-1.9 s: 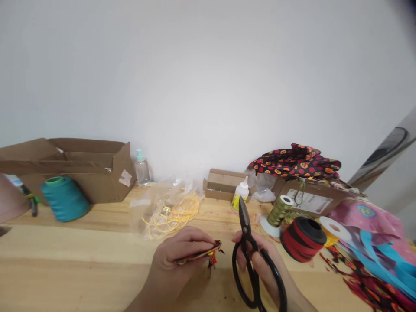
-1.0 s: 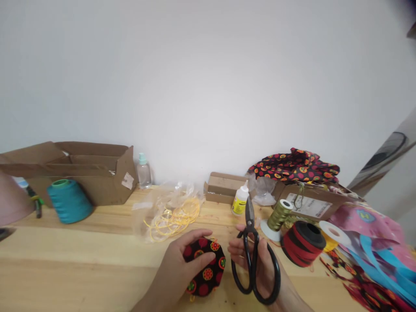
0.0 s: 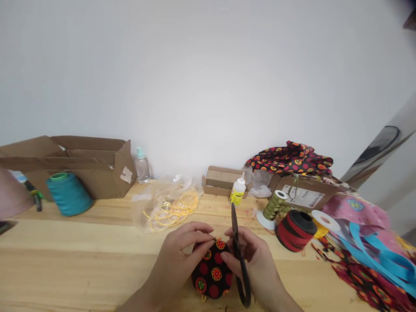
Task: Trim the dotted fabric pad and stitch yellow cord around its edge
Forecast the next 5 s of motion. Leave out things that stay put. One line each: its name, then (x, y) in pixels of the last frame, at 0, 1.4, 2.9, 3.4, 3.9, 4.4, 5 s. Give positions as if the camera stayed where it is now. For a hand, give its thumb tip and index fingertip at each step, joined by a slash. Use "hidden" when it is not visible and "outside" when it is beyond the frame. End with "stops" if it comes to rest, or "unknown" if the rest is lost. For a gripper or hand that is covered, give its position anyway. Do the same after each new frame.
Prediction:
black scissors: (239, 253) (247, 250) (248, 254) (247, 252) (247, 252) (247, 253) (254, 242)
round dotted fabric pad: (213, 269) (209, 266) (209, 268) (208, 267) (208, 267) (208, 267) (208, 258)
left hand: (210, 241)/(216, 243) (212, 248)/(210, 247) (212, 251)/(206, 234) (213, 249)/(206, 232) (213, 249)/(206, 233) (212, 249)/(205, 234) (211, 245)/(204, 231)
right hand: (220, 255)/(225, 236) (240, 247)/(232, 226) (250, 250)/(234, 243) (248, 246)/(235, 240) (247, 247)/(236, 242) (247, 248)/(237, 244) (244, 237)/(244, 240)

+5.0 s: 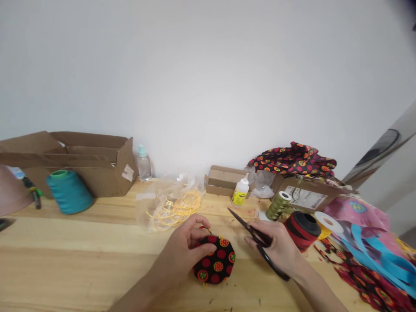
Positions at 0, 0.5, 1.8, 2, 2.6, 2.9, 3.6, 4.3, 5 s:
black scissors: (259, 243) (250, 249) (260, 235) (262, 244) (253, 253) (254, 255) (258, 254) stops
round dotted fabric pad: (214, 259) (219, 261) (213, 251) (212, 250) (213, 264) (213, 264) (210, 249) stops
left hand: (216, 246)/(209, 231) (217, 240)/(214, 230) (220, 243)/(222, 240) (217, 241)/(219, 237) (223, 251)/(224, 247) (223, 253)/(223, 249) (218, 241)/(219, 238) stops
right hand: (249, 238)/(248, 241) (229, 256)/(231, 240) (260, 236)/(241, 220) (247, 242)/(240, 231) (248, 250)/(234, 235) (251, 253)/(235, 239) (253, 250)/(241, 240) (252, 247)/(244, 242) (255, 246)/(248, 243)

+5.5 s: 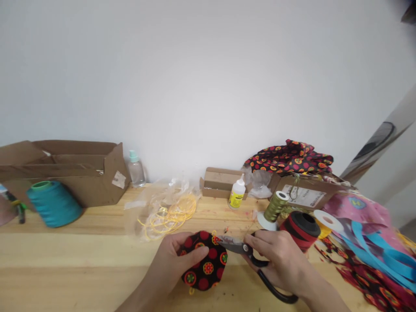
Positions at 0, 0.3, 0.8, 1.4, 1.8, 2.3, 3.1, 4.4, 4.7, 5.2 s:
black scissors: (256, 258) (255, 257) (254, 257) (266, 238) (256, 252) (244, 257) (245, 257) (246, 259) (247, 260) (249, 262)
round dotted fabric pad: (203, 261) (203, 261) (203, 261) (201, 259) (203, 259) (205, 265) (205, 264) (207, 272) (207, 273) (207, 276)
left hand: (211, 247)/(211, 244) (211, 248)/(212, 244) (210, 248)/(211, 245) (209, 246)/(210, 245) (213, 249)/(216, 248) (214, 256)/(219, 253) (214, 255)/(220, 249) (216, 256)/(217, 260) (216, 259)/(216, 264) (217, 264)/(216, 269)
right hand: (252, 251)/(244, 246) (252, 251)/(244, 247) (253, 251)/(245, 248) (247, 233)/(250, 235) (248, 262)/(235, 235) (238, 255)/(231, 242) (240, 256)/(233, 241) (235, 268)/(236, 248) (238, 266)/(237, 248) (240, 264)/(240, 251)

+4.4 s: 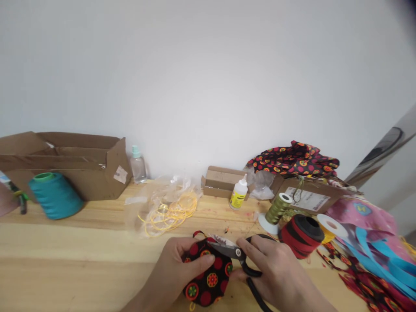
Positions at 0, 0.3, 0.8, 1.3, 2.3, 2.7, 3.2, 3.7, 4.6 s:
black scissors: (247, 261) (248, 261) (250, 264) (260, 247) (245, 265) (250, 269) (244, 274) stops
round dotted fabric pad: (207, 272) (207, 273) (207, 276) (204, 254) (209, 264) (212, 259) (208, 269) stops
left hand: (216, 256)/(217, 260) (216, 259)/(217, 264) (217, 264)/(216, 270) (212, 255)/(218, 251) (195, 229)/(205, 226) (186, 217)/(192, 227) (217, 263)/(221, 251) (218, 265)/(221, 272) (223, 273)/(227, 275)
right hand: (235, 269)/(236, 248) (238, 267)/(238, 249) (241, 266)/(241, 252) (245, 245)/(247, 233) (228, 267)/(225, 254) (232, 260)/(232, 257) (228, 267)/(227, 267) (226, 271)/(225, 266) (227, 274)/(222, 262)

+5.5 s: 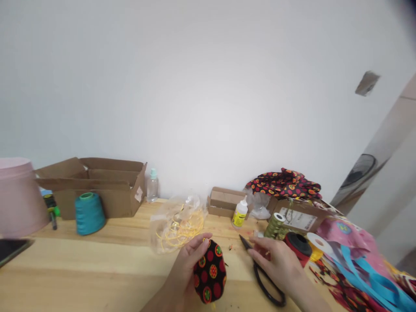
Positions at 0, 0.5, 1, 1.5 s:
round dotted fabric pad: (209, 271) (211, 270) (208, 275) (199, 273)
right hand: (252, 252)/(248, 253) (237, 266)/(240, 287) (230, 265)/(223, 284) (256, 235)/(256, 246)

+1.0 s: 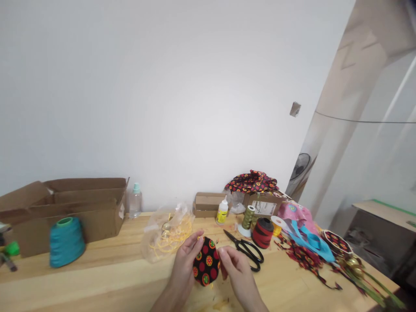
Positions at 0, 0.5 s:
right hand: (222, 247)/(218, 264) (238, 225)/(238, 234)

